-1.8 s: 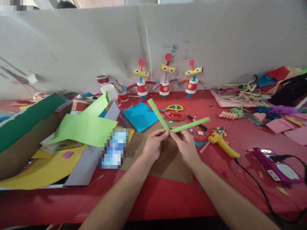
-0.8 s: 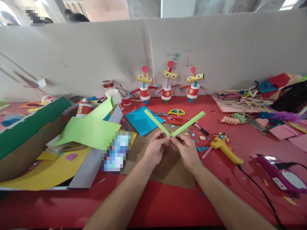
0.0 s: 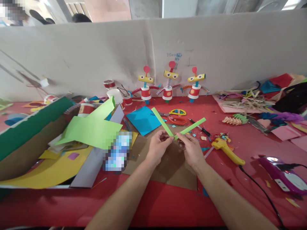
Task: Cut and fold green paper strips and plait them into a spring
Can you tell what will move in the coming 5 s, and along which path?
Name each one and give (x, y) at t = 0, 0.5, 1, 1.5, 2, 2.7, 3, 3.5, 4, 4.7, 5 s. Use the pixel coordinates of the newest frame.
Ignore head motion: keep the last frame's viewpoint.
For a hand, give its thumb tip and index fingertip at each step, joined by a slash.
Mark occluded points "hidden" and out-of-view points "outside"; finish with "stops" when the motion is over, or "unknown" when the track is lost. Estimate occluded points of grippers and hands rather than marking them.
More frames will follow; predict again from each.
left hand: (176, 137)/(172, 134) (170, 134)/(168, 136) (172, 136)/(171, 135) stops
right hand: (178, 134)/(176, 134) (208, 124)/(205, 126) (174, 136)/(172, 135) (175, 135)/(174, 135) (175, 135)/(175, 134) (175, 137)/(174, 135) (175, 137)/(175, 136) (174, 139)/(174, 137) (172, 139)/(172, 133) (173, 138)/(172, 136) (175, 136)/(172, 135)

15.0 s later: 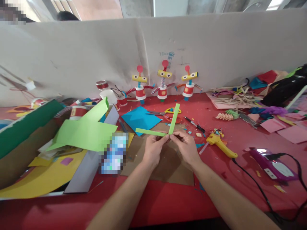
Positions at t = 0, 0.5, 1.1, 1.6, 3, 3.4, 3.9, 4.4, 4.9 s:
right hand: (172, 135)/(169, 136) (169, 139)/(168, 136) (170, 138)/(169, 136) (170, 135)/(167, 134) (175, 132)/(174, 132) (173, 133)/(171, 134) (171, 135)/(170, 133) (171, 135)/(171, 135) (169, 137)/(167, 132)

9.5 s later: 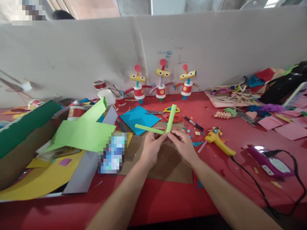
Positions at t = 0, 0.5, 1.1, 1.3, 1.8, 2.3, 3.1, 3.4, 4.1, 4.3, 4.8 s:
right hand: (169, 134)/(164, 133) (172, 131)/(167, 132) (170, 134)/(167, 132) (170, 134)/(167, 130) (171, 133)/(170, 134) (172, 131)/(172, 136) (168, 138)/(167, 137) (167, 137)/(164, 133) (169, 134)/(166, 133) stops

